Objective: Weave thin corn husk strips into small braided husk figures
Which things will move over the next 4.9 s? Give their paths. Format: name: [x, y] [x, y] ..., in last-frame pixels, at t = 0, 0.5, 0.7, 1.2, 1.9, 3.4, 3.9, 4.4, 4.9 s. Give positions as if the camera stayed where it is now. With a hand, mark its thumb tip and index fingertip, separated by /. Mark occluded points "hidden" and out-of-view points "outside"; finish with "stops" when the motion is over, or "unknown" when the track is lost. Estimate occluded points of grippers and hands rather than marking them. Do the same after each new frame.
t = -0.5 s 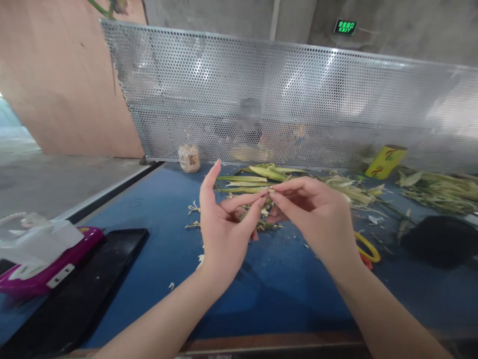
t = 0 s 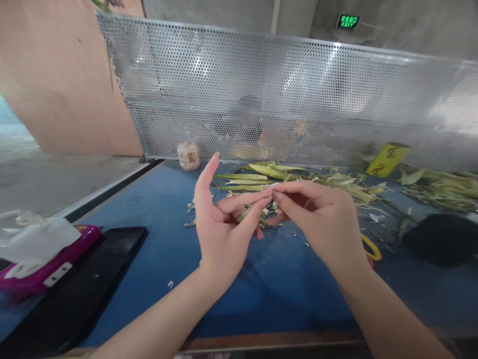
bunch of pale green corn husk strips: [273, 195] [277, 203] [274, 200] [268, 203] [271, 201] [247, 259] [237, 276] [234, 283] [233, 284]
left hand: [269, 198]/[215, 157] [273, 199]/[226, 158] [269, 196]/[214, 156] [263, 200]/[232, 160] [273, 203]/[235, 153] [270, 204]/[271, 195] [275, 204]/[268, 232] [275, 206]/[267, 233] [274, 205]/[264, 234]
right hand: [278, 197]/[271, 191] [271, 205]/[265, 204] [271, 202]/[265, 201] [276, 192]/[270, 193] [280, 192]/[275, 190] [277, 192]/[272, 195] [279, 196]/[276, 199] [277, 203]/[276, 203] [282, 202]/[288, 208]

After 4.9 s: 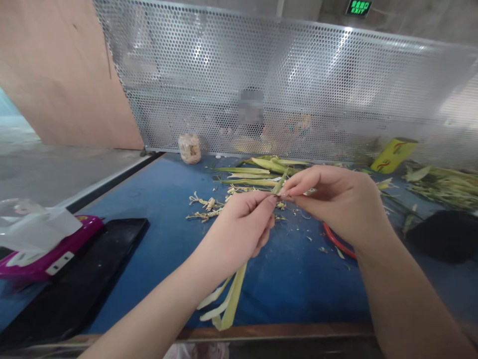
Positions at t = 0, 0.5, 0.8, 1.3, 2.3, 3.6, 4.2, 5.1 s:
bunch of pale green corn husk strips: [238, 276] [237, 277] [237, 277] [258, 279] [267, 290] [295, 245] [294, 249] [297, 250]
left hand: [280, 197]/[269, 226] [280, 198]/[275, 228] [276, 196]/[269, 227] [279, 199]/[276, 215] [286, 200]/[276, 182] unknown
right hand: [289, 194]/[295, 200] [295, 191]/[282, 171] [297, 197]/[284, 178] [303, 194]/[280, 177] [289, 193]/[293, 181] [274, 189]/[291, 172] stops

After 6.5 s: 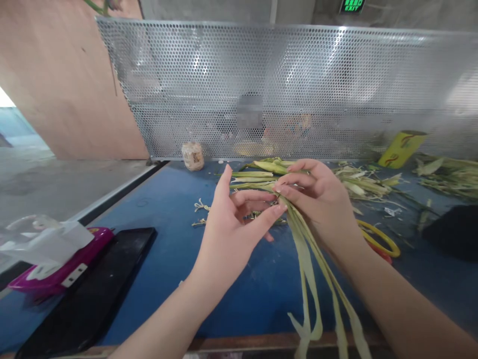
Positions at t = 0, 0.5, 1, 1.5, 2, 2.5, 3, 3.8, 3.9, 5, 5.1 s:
bunch of pale green corn husk strips: [305, 249] [294, 257] [278, 253] [276, 256] [274, 254] [276, 263] [277, 265] [274, 260] [273, 259] [267, 262] [267, 262]
left hand: [281, 205]/[224, 165] [261, 204]/[229, 176] [254, 212]/[232, 188] [259, 197]/[242, 189] [256, 195]/[239, 189] [252, 202]/[246, 197] [251, 204]/[242, 204] [250, 198]/[242, 198] stops
right hand: [279, 185]/[294, 172] [265, 193]/[274, 182] [263, 205]/[273, 194] [262, 204]/[273, 195] [268, 193]/[278, 185] [265, 196]/[279, 188] [262, 200]/[276, 190] [274, 189]/[283, 186] [274, 188]/[281, 186] [266, 194]/[265, 209] [269, 190]/[269, 204]

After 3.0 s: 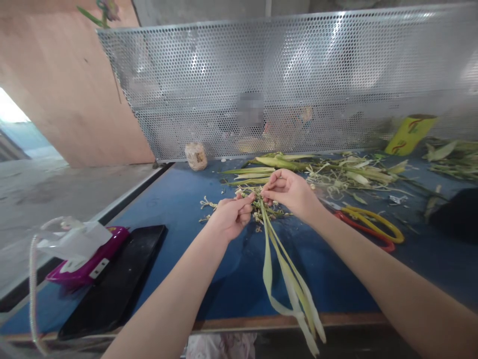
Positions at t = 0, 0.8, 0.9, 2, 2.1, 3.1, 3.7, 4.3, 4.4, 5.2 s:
bunch of pale green corn husk strips: [279, 253] [276, 249] [276, 249] [270, 251] [270, 251] [269, 253] [269, 257] [266, 257] stops
left hand: [253, 198]/[244, 198] [251, 192]/[243, 193] [251, 192]/[243, 193] [251, 196]/[243, 194] [251, 195]/[243, 194] [252, 193]/[243, 191] [252, 192]/[242, 191] [252, 190]/[239, 190] [252, 189]/[239, 189] [254, 188]/[233, 183]
right hand: [262, 194]/[275, 184] [273, 183]/[282, 179] [273, 182]/[280, 180] [266, 188]/[265, 201] [269, 183]/[269, 197] [261, 195]/[266, 200] [263, 202]/[265, 210] [267, 203]/[271, 208] [265, 200]/[267, 205] [262, 195]/[265, 200]

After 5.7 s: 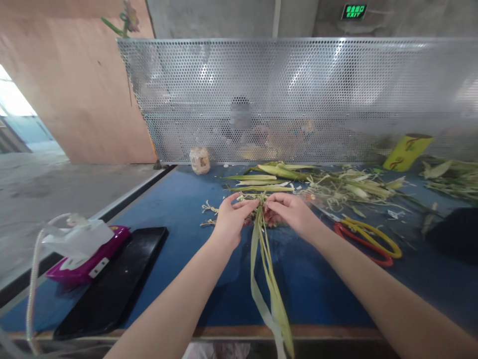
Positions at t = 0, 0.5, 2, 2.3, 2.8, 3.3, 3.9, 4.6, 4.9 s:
bunch of pale green corn husk strips: [265, 264] [267, 263] [241, 259] [245, 271] [241, 275] [242, 279] [244, 284] [243, 274] [232, 268]
left hand: [259, 200]/[242, 192] [266, 201]/[261, 203] [269, 195]/[242, 196] [282, 208]/[255, 200] [270, 208]/[250, 202] [261, 202]/[242, 200] [262, 203]/[245, 203] [265, 196]/[240, 199] [272, 199]/[250, 202]
right hand: [265, 205]/[268, 211] [269, 209]/[274, 212] [267, 208]/[267, 214] [278, 213]/[284, 217] [286, 199]/[288, 205] [271, 202]/[273, 210] [270, 218]/[273, 224] [268, 211]/[269, 223] [272, 213]/[270, 223]

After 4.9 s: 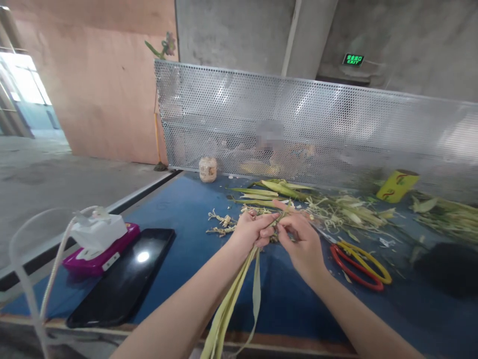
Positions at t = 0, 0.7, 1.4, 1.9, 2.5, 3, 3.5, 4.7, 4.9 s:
bunch of pale green corn husk strips: [242, 272] [251, 268] [246, 285] [246, 280] [244, 280] [246, 265] [243, 265] [263, 256] [260, 254]
left hand: [283, 213]/[261, 214] [281, 207]/[259, 205] [283, 221]/[272, 200] [279, 212]/[257, 190] [283, 218]/[265, 186] [282, 212]/[261, 191] [282, 212]/[258, 188] [272, 219]/[251, 202] [273, 218]/[251, 200]
right hand: [280, 227]/[278, 235] [287, 223]/[284, 229] [292, 225]/[290, 232] [289, 222]/[284, 227] [296, 224]/[291, 228] [290, 220]/[285, 206] [286, 210]/[282, 215] [277, 222]/[272, 219] [281, 217]/[277, 218]

